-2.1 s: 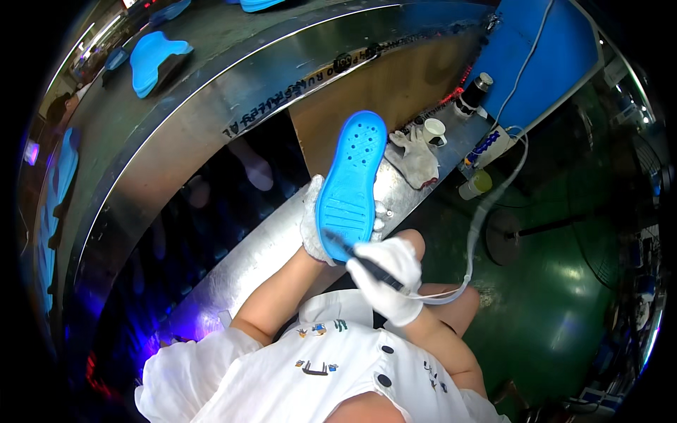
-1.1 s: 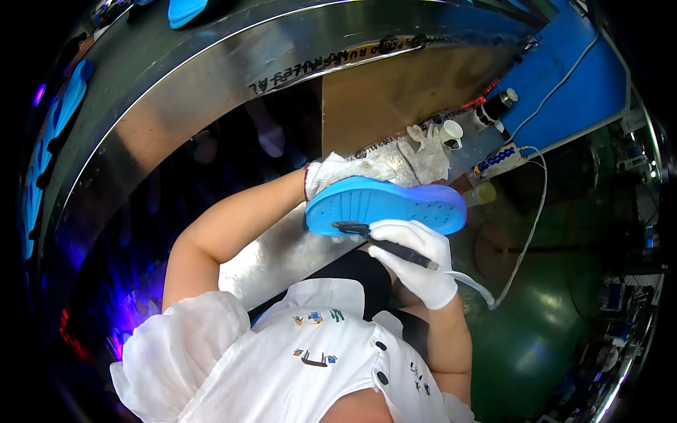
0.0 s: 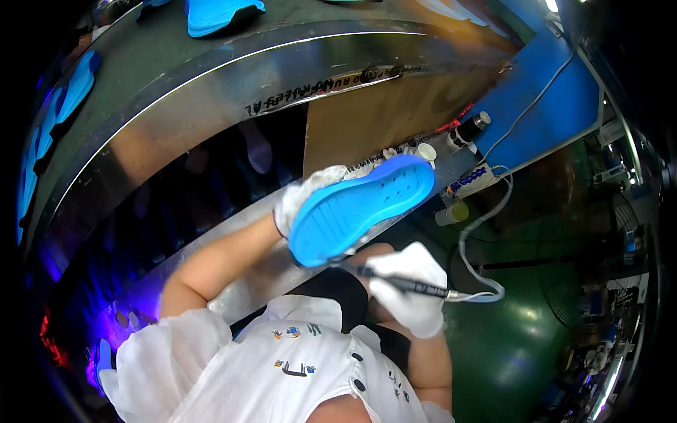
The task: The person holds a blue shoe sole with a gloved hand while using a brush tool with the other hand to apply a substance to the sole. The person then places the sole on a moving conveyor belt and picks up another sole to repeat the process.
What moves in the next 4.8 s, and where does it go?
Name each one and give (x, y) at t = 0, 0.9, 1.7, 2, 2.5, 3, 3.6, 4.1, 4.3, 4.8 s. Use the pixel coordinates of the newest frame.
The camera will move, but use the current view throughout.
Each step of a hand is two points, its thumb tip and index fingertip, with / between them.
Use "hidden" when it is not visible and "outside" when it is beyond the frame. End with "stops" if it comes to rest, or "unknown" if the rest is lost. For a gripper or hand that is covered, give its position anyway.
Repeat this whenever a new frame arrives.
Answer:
black brush with feed tube: (394, 281) (401, 268) (418, 247) (399, 242) (373, 221) (367, 247) (375, 258) (359, 275) (355, 280) (361, 280)
blue shoe sole: (360, 208) (139, 50) stops
blue shoe sole: hidden hidden (321, 183) (323, 221) (342, 218) (347, 211) (347, 205) (356, 209) (358, 213) (368, 237)
left hand: (336, 170)/(376, 195) (94, 95)/(111, 63) (321, 272)/(320, 265) (307, 243)/(306, 231) (310, 210)/(347, 221) (312, 206)/(355, 223) (305, 197)/(358, 208) (317, 192)/(360, 203) (322, 190)/(361, 203) (345, 198)/(364, 214)
right hand: (366, 285)/(375, 265) (387, 278)/(399, 258) (413, 247)/(419, 239) (392, 241)/(397, 234) (355, 221)/(360, 216) (355, 242)/(361, 235) (351, 262)/(358, 252) (342, 277)/(347, 264) (343, 278)/(346, 265) (348, 283)/(349, 269)

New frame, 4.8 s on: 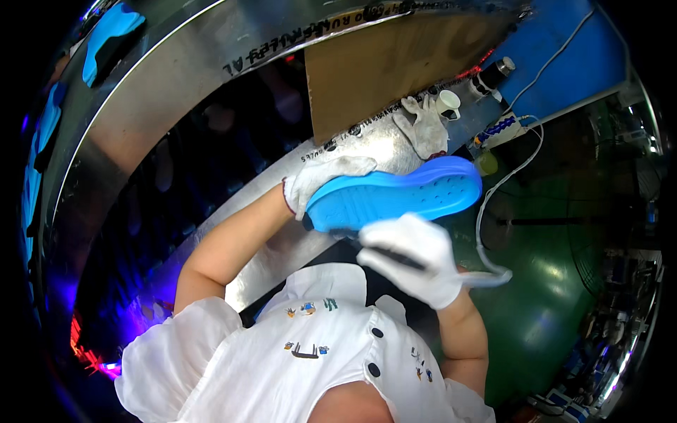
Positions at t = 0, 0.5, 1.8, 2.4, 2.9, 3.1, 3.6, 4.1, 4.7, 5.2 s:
black brush with feed tube: (386, 253) (397, 265) (431, 250) (425, 215) (403, 182) (381, 165) (380, 212) (367, 248) (370, 266) (379, 261)
blue shoe sole: hidden hidden hidden (120, 146) (344, 176) (348, 169) (360, 175) (360, 160) (385, 189) (387, 186)
right hand: (371, 256)/(372, 241) (388, 257)/(388, 241) (428, 257)/(440, 236) (422, 219)/(428, 205) (396, 180)/(398, 178) (365, 167)/(371, 166) (367, 205)/(377, 194) (358, 234)/(365, 222) (372, 263)/(368, 254) (382, 261)/(374, 245)

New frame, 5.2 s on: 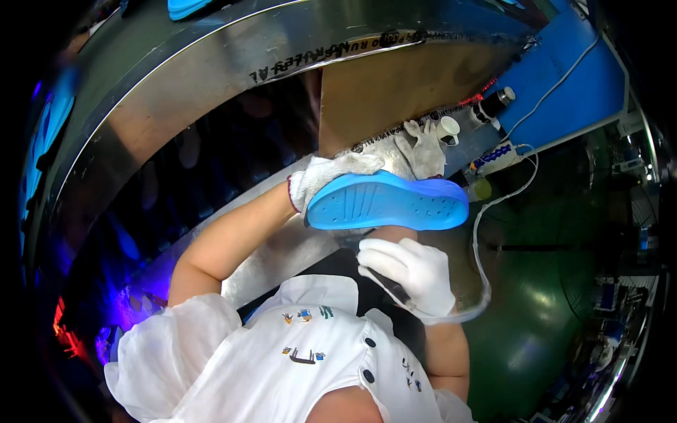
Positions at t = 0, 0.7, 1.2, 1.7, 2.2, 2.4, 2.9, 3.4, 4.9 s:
black brush with feed tube: (376, 270) (406, 256) (411, 269) (388, 273) (438, 246) (421, 242) (407, 236) (446, 228) (364, 267)
blue shoe sole: (386, 204) (380, 194) (379, 186) (374, 166) (122, 45) stops
blue shoe sole: hidden hidden hidden (63, 94) (63, 94) (63, 94) (57, 92) (357, 189) (370, 174)
left hand: (369, 158)/(381, 179) (369, 144)/(383, 165) (348, 140)/(367, 137) (305, 146)/(383, 165) (331, 42)/(344, 10) (345, 18)/outside unknown
right hand: (378, 270)/(372, 254) (401, 265)/(399, 248) (401, 261)/(406, 248) (372, 265)/(379, 252) (423, 251)/(435, 231) (415, 252)/(426, 231) (395, 241)/(399, 221) (439, 226)/(445, 219) (361, 255)/(365, 244)

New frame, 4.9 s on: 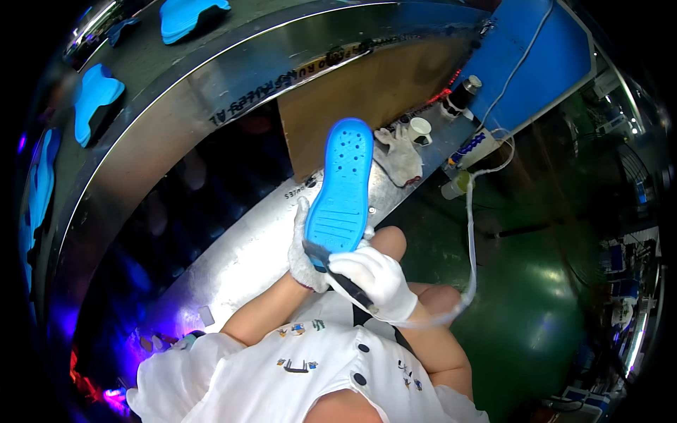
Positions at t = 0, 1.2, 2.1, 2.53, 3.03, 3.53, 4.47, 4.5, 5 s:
black brush with feed tube: (344, 281) (364, 250) (378, 277) (389, 271) (351, 262) (398, 248) (410, 235) (407, 235) (341, 227)
blue shoe sole: (340, 190) (365, 204) (354, 212) (348, 205) (344, 187) hidden hidden hidden hidden
blue shoe sole: hidden hidden hidden hidden hidden hidden (315, 219) (316, 219) (325, 205)
left hand: (292, 199)/(351, 198) (324, 177)/(361, 187) (323, 228)/(340, 188) (324, 162)/(351, 186) (306, 175)/(351, 176) unknown
right hand: (340, 270)/(340, 258) (349, 266)/(351, 254) (373, 273)/(372, 259) (376, 273)/(375, 259) (349, 260)/(344, 249) (392, 257)/(398, 237) (405, 236)/(411, 229) (402, 236)/(407, 229) (332, 227)/(336, 221)

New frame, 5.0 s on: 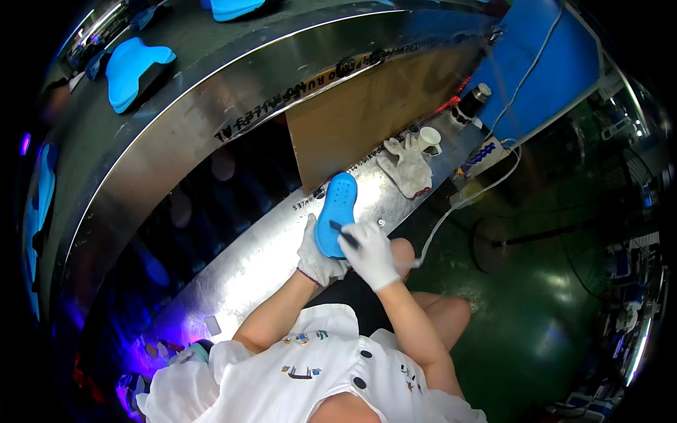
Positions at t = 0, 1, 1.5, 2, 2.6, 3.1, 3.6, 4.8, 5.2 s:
black brush with feed tube: (352, 240) (385, 260) (377, 271) (372, 299) (378, 287) (415, 297) (417, 271) (409, 273) (400, 232)
blue shoe sole: (336, 216) (351, 219) (357, 221) (366, 249) (352, 233) (328, 221) (76, 137) (94, 99) (94, 99)
left hand: (306, 216)/(342, 216) (302, 216)/(353, 213) (308, 189)/(365, 199) (353, 219)/(368, 211) (345, 203)/(365, 201) (312, 192)/(316, 188) (55, 197)/(111, 112) (103, 40)/(103, 38) (136, 46)/(133, 46)
right hand: (344, 240)/(347, 233) (359, 275)/(366, 265) (358, 283)/(361, 274) (360, 299)/(360, 288) (371, 294)/(369, 282) (388, 284)/(387, 271) (394, 281)/(412, 269) (389, 274)/(404, 256) (387, 225)/(391, 224)

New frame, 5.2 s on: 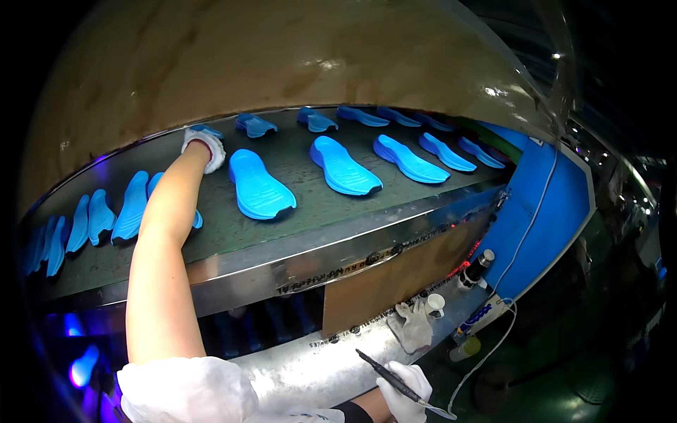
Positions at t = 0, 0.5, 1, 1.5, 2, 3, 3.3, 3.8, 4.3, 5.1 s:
black brush with feed tube: (390, 378) (381, 387) (390, 384) (424, 386) (363, 358) (339, 407) (338, 412) (339, 412) (357, 411) (390, 388)
blue shoe sole: (204, 132) (138, 192) (143, 199) (329, 343) (334, 361) (343, 350) (347, 348) (360, 372) (362, 373) (369, 360)
left hand: (216, 162)/(212, 157) (182, 191)/(163, 199) (119, 222)/(116, 210) (306, 399)/(312, 393) (313, 356)/(344, 366) (307, 349)/(351, 355) (311, 339)/(356, 347) (341, 354)/(362, 358) (346, 357)/(360, 359) (330, 339)/(374, 351)
right hand: (380, 372)/(385, 371) (370, 387)/(378, 378) (379, 386)/(383, 376) (416, 384)/(422, 377) (352, 359)/(357, 360) (335, 402)/(338, 396) (334, 404)/(340, 397) (337, 412)/(338, 404) (356, 412)/(356, 401) (369, 396)/(372, 387)

